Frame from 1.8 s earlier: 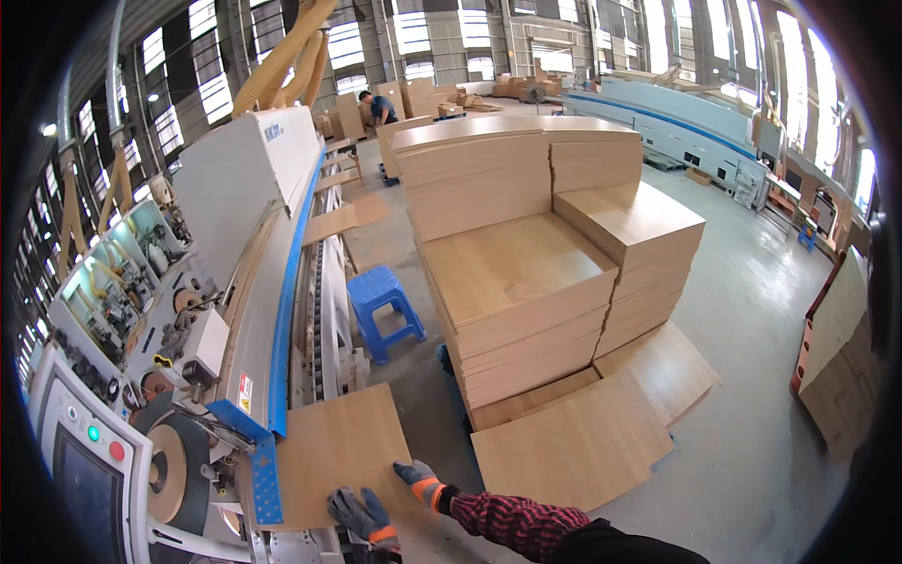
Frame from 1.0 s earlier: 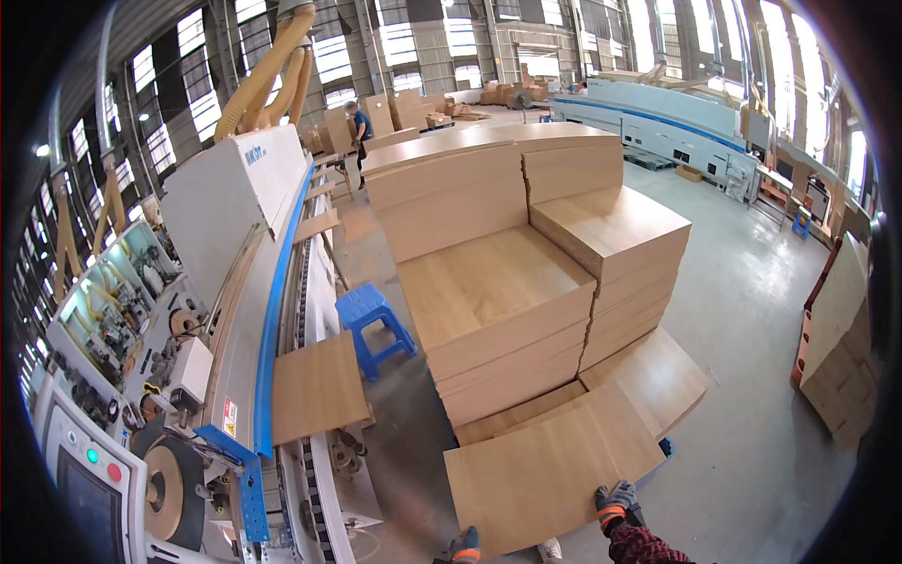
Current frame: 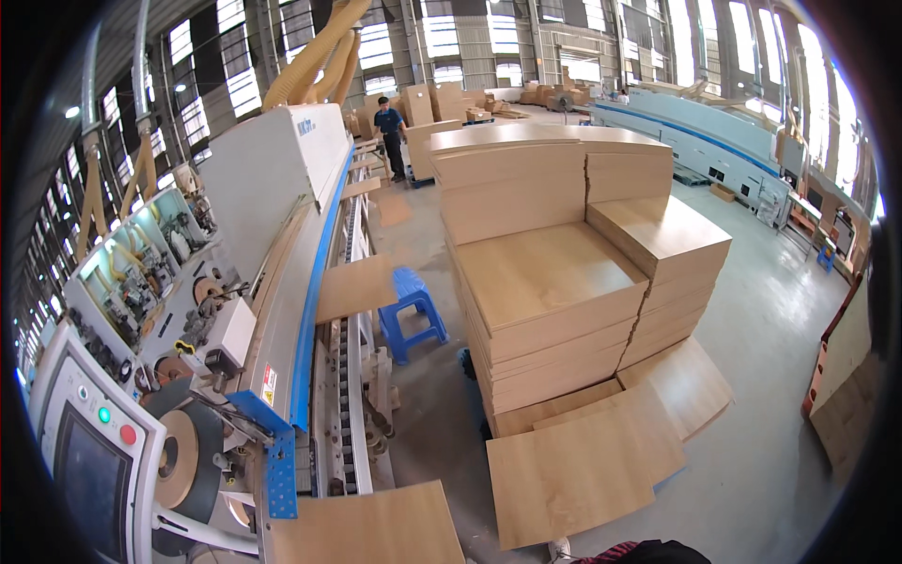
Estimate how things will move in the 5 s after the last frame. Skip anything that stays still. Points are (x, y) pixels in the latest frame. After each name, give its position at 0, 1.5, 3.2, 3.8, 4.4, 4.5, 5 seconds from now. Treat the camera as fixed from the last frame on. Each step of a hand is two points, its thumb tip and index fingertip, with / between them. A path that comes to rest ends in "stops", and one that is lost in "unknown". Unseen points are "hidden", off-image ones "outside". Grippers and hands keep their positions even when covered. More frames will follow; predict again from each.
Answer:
light wood panel: (366, 529) (369, 200) stops
light wood panel: (571, 472) (536, 488) (367, 457) (369, 326) stops
light wood panel: hidden (655, 433) (655, 433) (634, 438) (619, 440) (611, 453) (456, 520)
left hand: outside (462, 544)/(457, 538) (364, 497)/(341, 499) (541, 515)/(529, 510) (552, 503)/(542, 511) (531, 511)/(527, 517) outside
right hand: (441, 562)/outside (604, 491)/(612, 504) (409, 469)/(419, 473) (642, 464)/(666, 460) (651, 459)/(672, 456) (648, 465)/(660, 471) (512, 545)/(513, 551)

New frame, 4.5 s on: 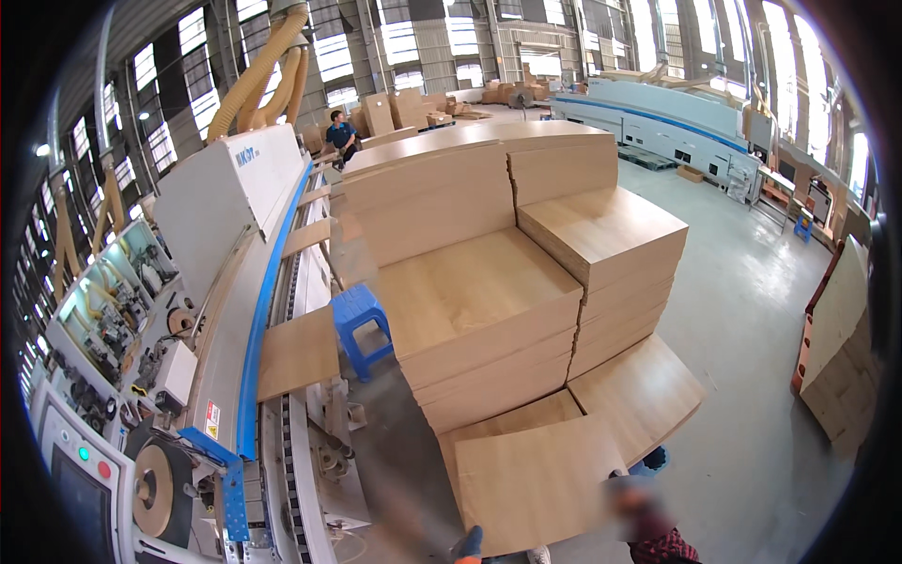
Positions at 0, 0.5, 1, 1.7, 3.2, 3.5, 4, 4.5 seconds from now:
light wood panel: (536, 486) (322, 545) (290, 532) (284, 243) stops
light wood panel: (507, 422) (507, 422) (507, 422) (517, 463) (312, 556) (286, 550) (285, 496) (299, 431)
left hand: (478, 531)/(480, 535) outside outside (406, 521)/(384, 513) outside outside (316, 531)/(306, 530) (340, 423)/(341, 433)
right hand: (613, 478)/(629, 481) outside (375, 548)/(383, 551) (551, 463)/(571, 458) outside outside (364, 512)/(373, 512) (522, 317)/(540, 305)

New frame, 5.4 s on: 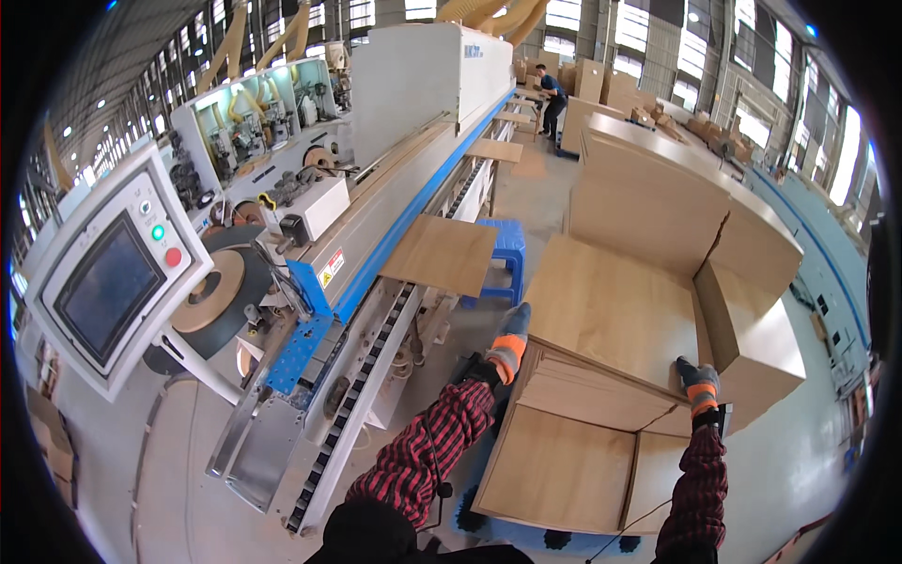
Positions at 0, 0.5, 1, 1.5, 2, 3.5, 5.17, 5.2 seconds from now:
light wood panel: (613, 310) (482, 412) (343, 434) (385, 374) (503, 143) stops
light wood panel: hidden (620, 318) (620, 318) (620, 318) (602, 336) (366, 399) (502, 146) (502, 146)
light wood panel: hidden hidden hidden hidden (655, 266) (655, 266) (596, 363) (582, 376)
left hand: (524, 314)/(525, 309) (371, 466)/(368, 451) (361, 502)/(329, 488) (467, 379)/(459, 365) (503, 348)/(511, 343) (352, 464)/(356, 460) (476, 355)/(480, 354) (463, 364)/(467, 361)
right hand: (683, 361)/(699, 372) (611, 464)/(606, 462) (412, 492)/(415, 485) (425, 432)/(425, 426) (543, 412)/(557, 399) (415, 434)/(413, 437) (629, 422)/(639, 425) (613, 435)/(619, 434)

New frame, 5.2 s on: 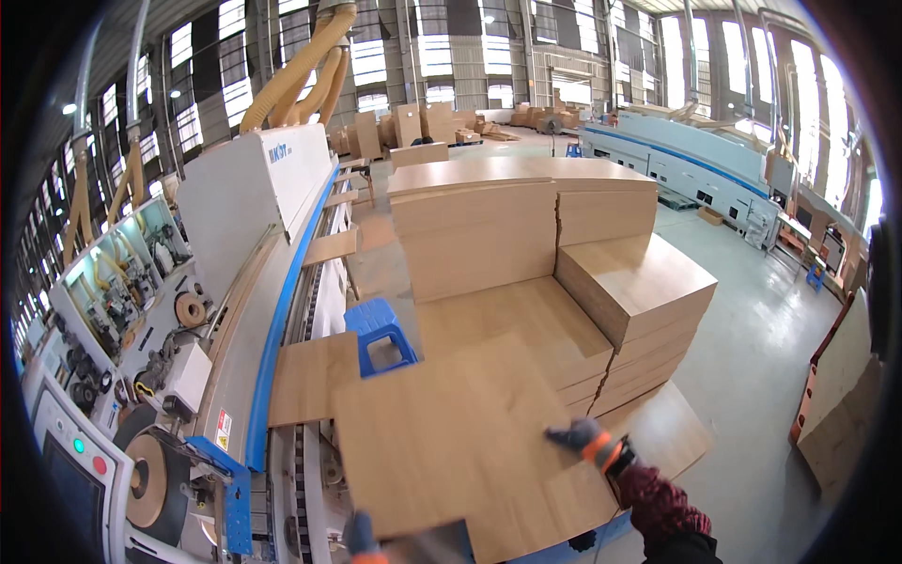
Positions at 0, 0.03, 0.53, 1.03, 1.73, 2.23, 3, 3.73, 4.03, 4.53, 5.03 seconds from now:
light wood panel: (451, 437) (439, 458) (329, 542) outside (225, 554) (272, 470) (326, 223) stops
light wood panel: (519, 321) (519, 321) (519, 321) (519, 321) (519, 321) (519, 321) (496, 342) (412, 545) outside (312, 521) (312, 455)
left hand: (371, 458)/(377, 453) (364, 471)/(369, 465) outside outside outside (313, 521)/(309, 525) (428, 400)/(424, 394) outside outside outside/(330, 561) (348, 493)/(324, 487)
right hand: (551, 434)/(564, 428) (542, 454)/(550, 448) outside outside outside (374, 506)/(380, 508) (577, 345)/(599, 342) (527, 491)/(515, 498) outside (381, 521)/(386, 523) (498, 386)/(499, 374)

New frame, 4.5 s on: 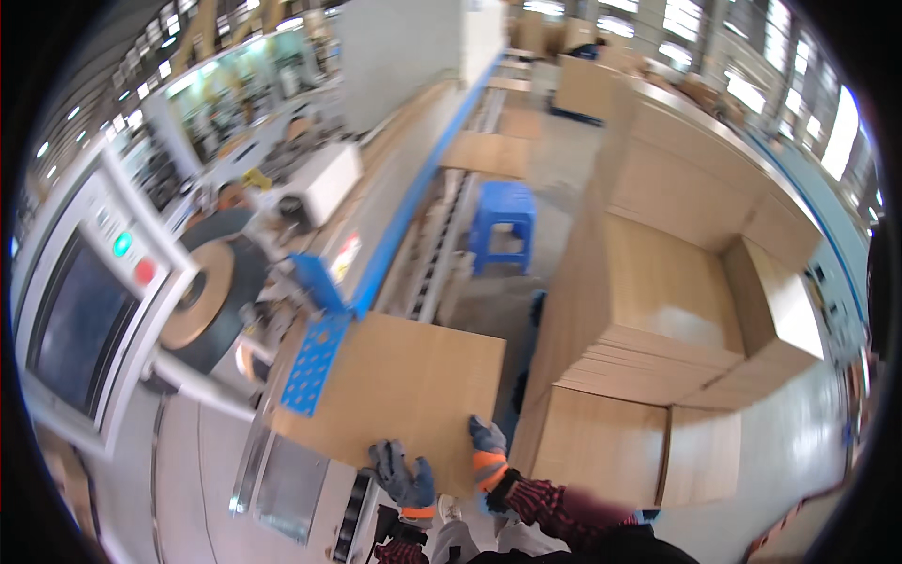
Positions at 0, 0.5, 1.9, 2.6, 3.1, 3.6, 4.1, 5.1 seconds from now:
light wood panel: (402, 395) (419, 321) (518, 101) stops
light wood panel: (669, 286) (669, 286) (687, 326) (671, 347) (470, 492) (357, 467) (429, 377) (683, 242)
light wood panel: hidden hidden hidden hidden (652, 323) (652, 323) (652, 323) (523, 440)
left hand: (422, 460)/(398, 446) (463, 377)/(439, 360) (573, 347)/(589, 319) (538, 399)/(528, 381) (339, 526)/(309, 517) (414, 512)/(379, 498) (513, 422)/(500, 402) (364, 518)/(366, 520)
right hand: (473, 418)/(473, 421) (653, 332)/(660, 321) (723, 340)/(730, 357) (719, 377)/(713, 358) (560, 489)/(555, 493) (472, 497)/(473, 497) (472, 418)/(468, 416) (589, 456)/(578, 453)

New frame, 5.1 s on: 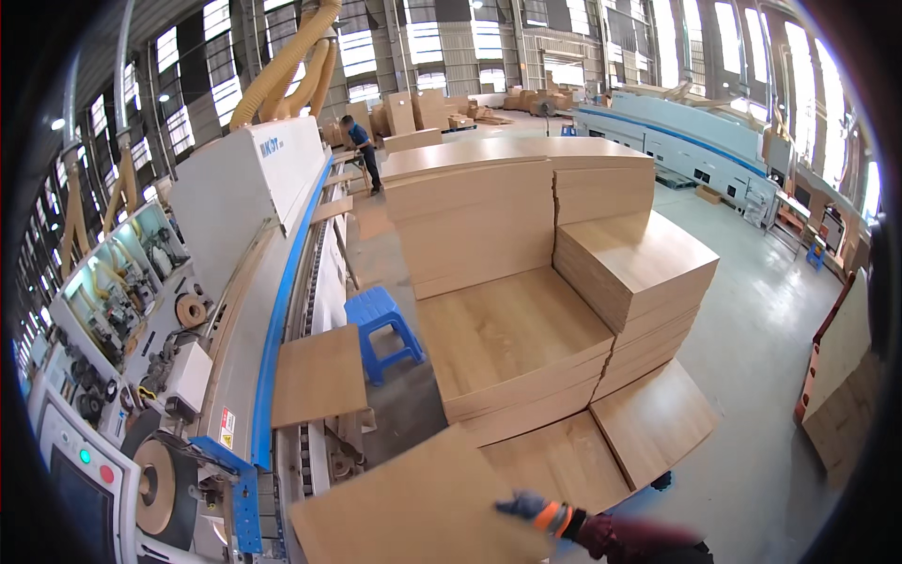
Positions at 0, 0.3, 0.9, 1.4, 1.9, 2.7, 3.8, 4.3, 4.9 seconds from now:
light wood panel: (416, 515) (347, 539) (318, 519) (318, 489) (326, 270) stops
small stack of wood panels: (638, 251) (638, 251) (638, 251) (638, 251) (638, 251) (638, 263) (496, 366) (476, 345) (477, 342)
left hand: outside outside outside (339, 521)/(326, 518) (399, 433)/(396, 427) (602, 324)/(604, 283) (376, 430)/(400, 426) (382, 378)/(381, 375) outside
right hand: (501, 499)/(496, 499) outside (383, 542)/(389, 543) (372, 484)/(372, 490) (637, 349)/(639, 349) (706, 266)/(704, 272) (607, 362)/(604, 361) (592, 341)/(597, 342) (576, 455)/(566, 455)

